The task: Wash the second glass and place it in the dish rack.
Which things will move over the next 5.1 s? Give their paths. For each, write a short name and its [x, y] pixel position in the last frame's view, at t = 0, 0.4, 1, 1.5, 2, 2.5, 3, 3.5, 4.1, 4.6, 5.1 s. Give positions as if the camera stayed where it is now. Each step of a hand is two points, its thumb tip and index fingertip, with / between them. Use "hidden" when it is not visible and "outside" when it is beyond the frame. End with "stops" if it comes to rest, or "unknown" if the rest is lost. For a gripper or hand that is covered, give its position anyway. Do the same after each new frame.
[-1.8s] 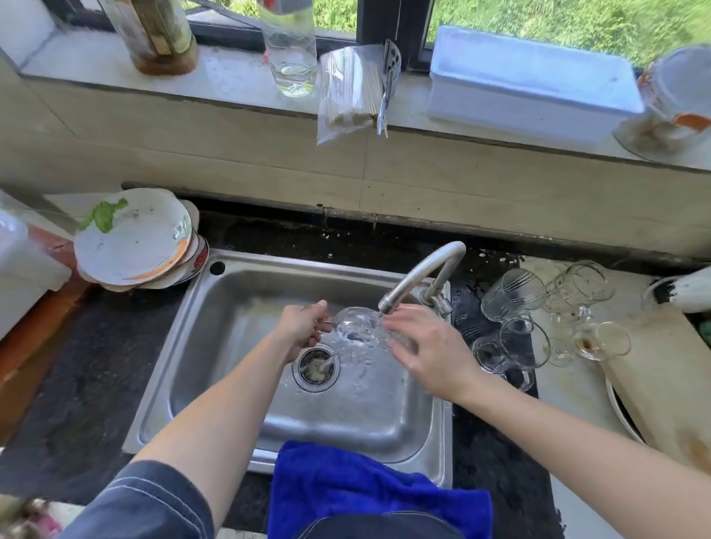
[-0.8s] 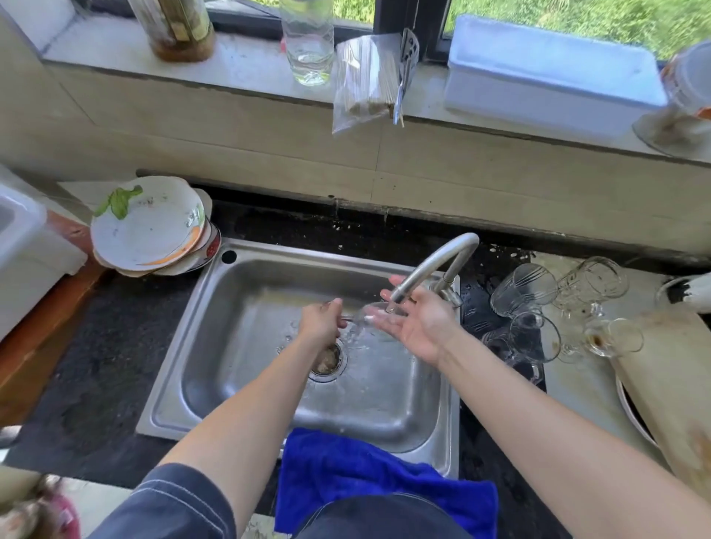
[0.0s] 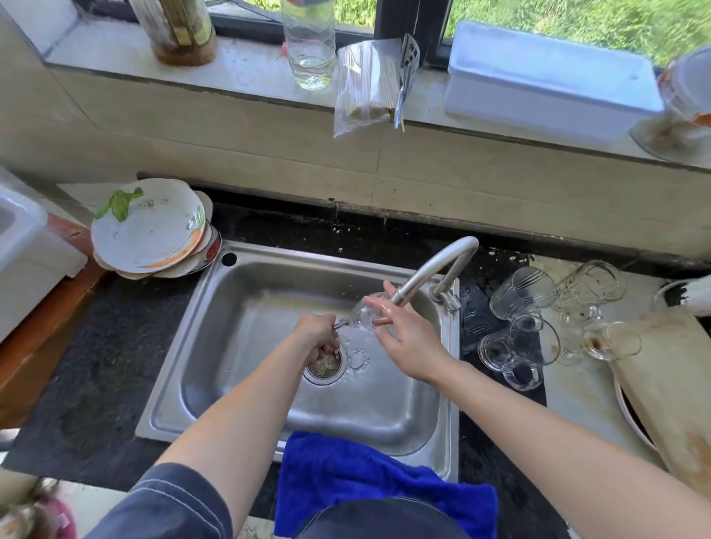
small clear stemmed glass: [362, 317] [373, 317] [373, 331] [368, 324] [363, 308] [372, 314] [373, 319] [405, 322] [409, 335] [430, 333] [418, 336]
left hand: [330, 321]/[334, 336] [339, 331]/[341, 339] [325, 311]/[320, 324] [318, 314]/[318, 330] [315, 310]/[318, 323] [335, 311]/[327, 322] [341, 313]/[341, 321] [392, 314]/[393, 311] [380, 314]/[388, 316] [389, 300]/[398, 299] [391, 318]/[407, 311]
right hand: [378, 326]/[363, 301] [379, 314]/[383, 294] [368, 305]/[376, 329] [385, 291]/[366, 304] [416, 281]/[377, 293] [392, 285]/[389, 287] [375, 296]/[382, 303] [404, 342]/[407, 306] [417, 356]/[405, 327] [433, 331]/[426, 324] [401, 347]/[421, 350]

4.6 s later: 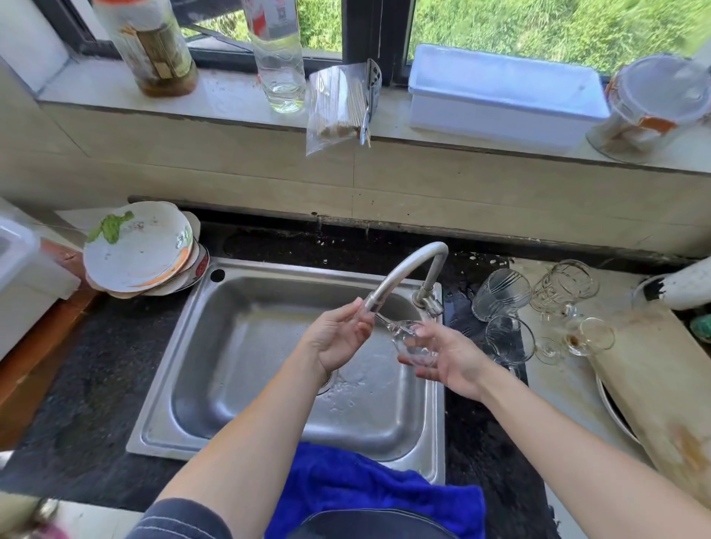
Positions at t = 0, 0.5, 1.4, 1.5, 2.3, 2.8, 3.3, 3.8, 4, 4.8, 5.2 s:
small clear stemmed glass: [407, 336] [397, 340] [423, 347] [470, 364] hidden hidden hidden hidden hidden hidden hidden
left hand: [366, 305]/[375, 303] [369, 322]/[383, 314] [373, 339]/[372, 345] [403, 341]/[401, 347] outside unknown
right hand: [410, 333]/[405, 327] [379, 350]/[400, 353] [399, 337]/[410, 352] [435, 345]/[442, 359] unknown

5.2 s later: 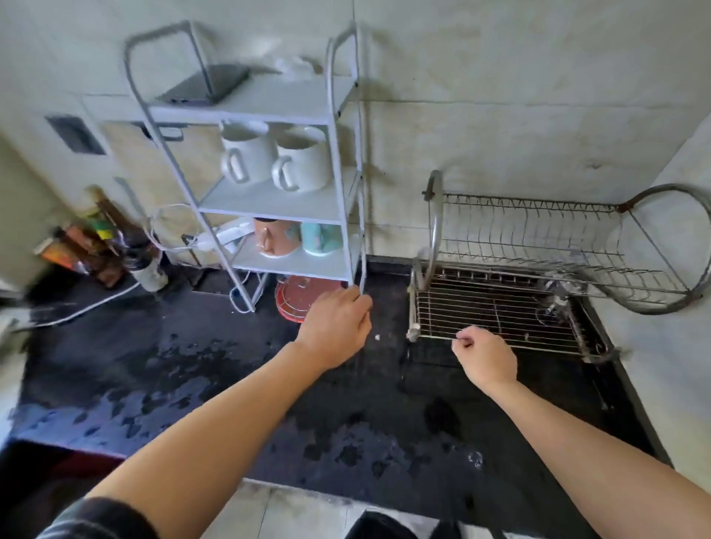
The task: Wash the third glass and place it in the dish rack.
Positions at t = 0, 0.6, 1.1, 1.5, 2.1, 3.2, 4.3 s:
left hand: [362, 313]/[361, 311] outside outside outside outside outside outside
right hand: [456, 338]/[456, 337] [140, 339]/[145, 329] outside outside outside outside outside

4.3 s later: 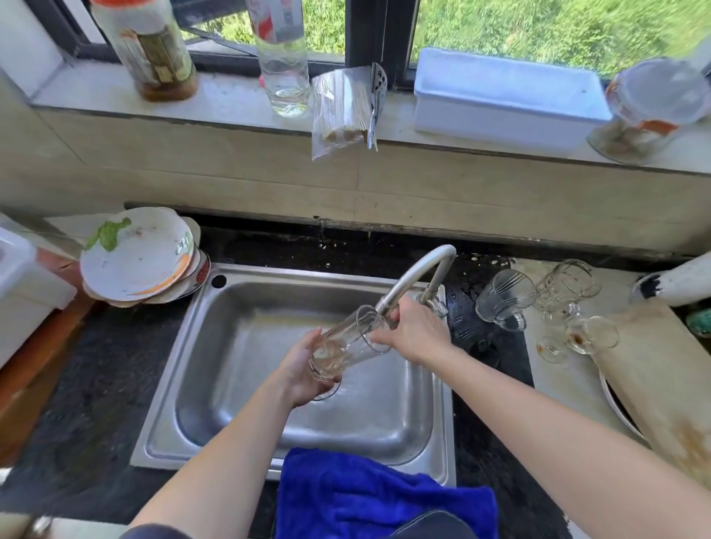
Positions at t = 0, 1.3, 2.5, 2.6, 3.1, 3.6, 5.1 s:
smooth clear glass mug with handle: [349, 343] [341, 339] [359, 327] [357, 325] [370, 326] [384, 334] [351, 326]
left hand: [325, 331]/[343, 344] [324, 330]/[347, 332] [335, 300]/[328, 295] [332, 298]/[327, 292] [323, 323]/[338, 315] [359, 346]/[369, 332] [343, 297]/[347, 310]
right hand: [369, 335]/[387, 324] [369, 334]/[371, 342] [380, 325]/[382, 339] [381, 328]/[377, 342] [388, 308]/[398, 324] [391, 311]/[390, 319] [385, 352]/[363, 341]

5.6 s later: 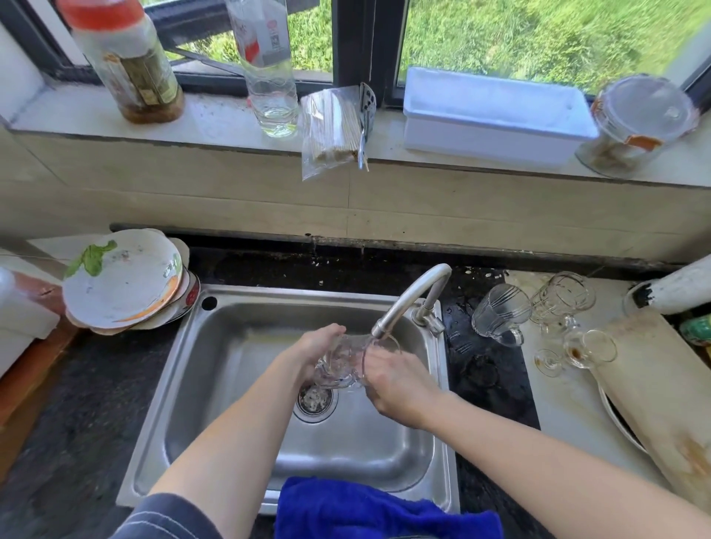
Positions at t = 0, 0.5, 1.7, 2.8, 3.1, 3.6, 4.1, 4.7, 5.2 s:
smooth clear glass mug with handle: [353, 361] [349, 344] [342, 347] [342, 349] [346, 359] [344, 365] [344, 360] [347, 360] [354, 350]
left hand: [345, 331]/[345, 345] [329, 322]/[355, 330] [323, 333]/[341, 338] [326, 335]/[347, 342] [337, 345]/[350, 356] [337, 351]/[351, 369] [323, 334]/[347, 355] [326, 346]/[346, 355] [323, 347]/[331, 361]
right hand: [373, 380]/[359, 370] [344, 359]/[341, 356] [336, 374]/[338, 376] [331, 368]/[332, 366] [362, 376]/[355, 367] [345, 388]/[347, 377] [367, 384]/[343, 374] [374, 372]/[351, 368] [370, 349]/[375, 359]

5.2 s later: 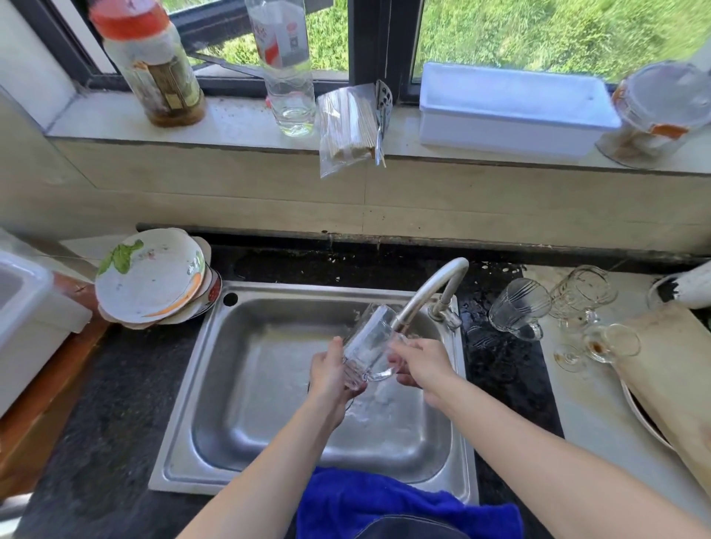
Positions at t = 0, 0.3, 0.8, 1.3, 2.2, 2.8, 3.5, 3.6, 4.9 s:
smooth clear glass mug with handle: [372, 343] [387, 351] [383, 354] [375, 348] [414, 364] [393, 329] [411, 362] [396, 367] [390, 362]
left hand: [341, 340]/[349, 354] [366, 325]/[363, 314] [356, 324]/[358, 343] [367, 340]/[355, 345] [396, 332]/[398, 345] [371, 314]/[373, 337] [381, 341]/[382, 353] [378, 328]/[377, 346] [366, 333]/[377, 351]
right hand: [388, 342]/[393, 352] [411, 331]/[411, 340] [401, 329]/[401, 348] [375, 344]/[380, 341] [425, 312]/[420, 325] [381, 358]/[402, 310] [401, 297]/[397, 298] [402, 303]/[405, 298] [388, 307]/[384, 314]

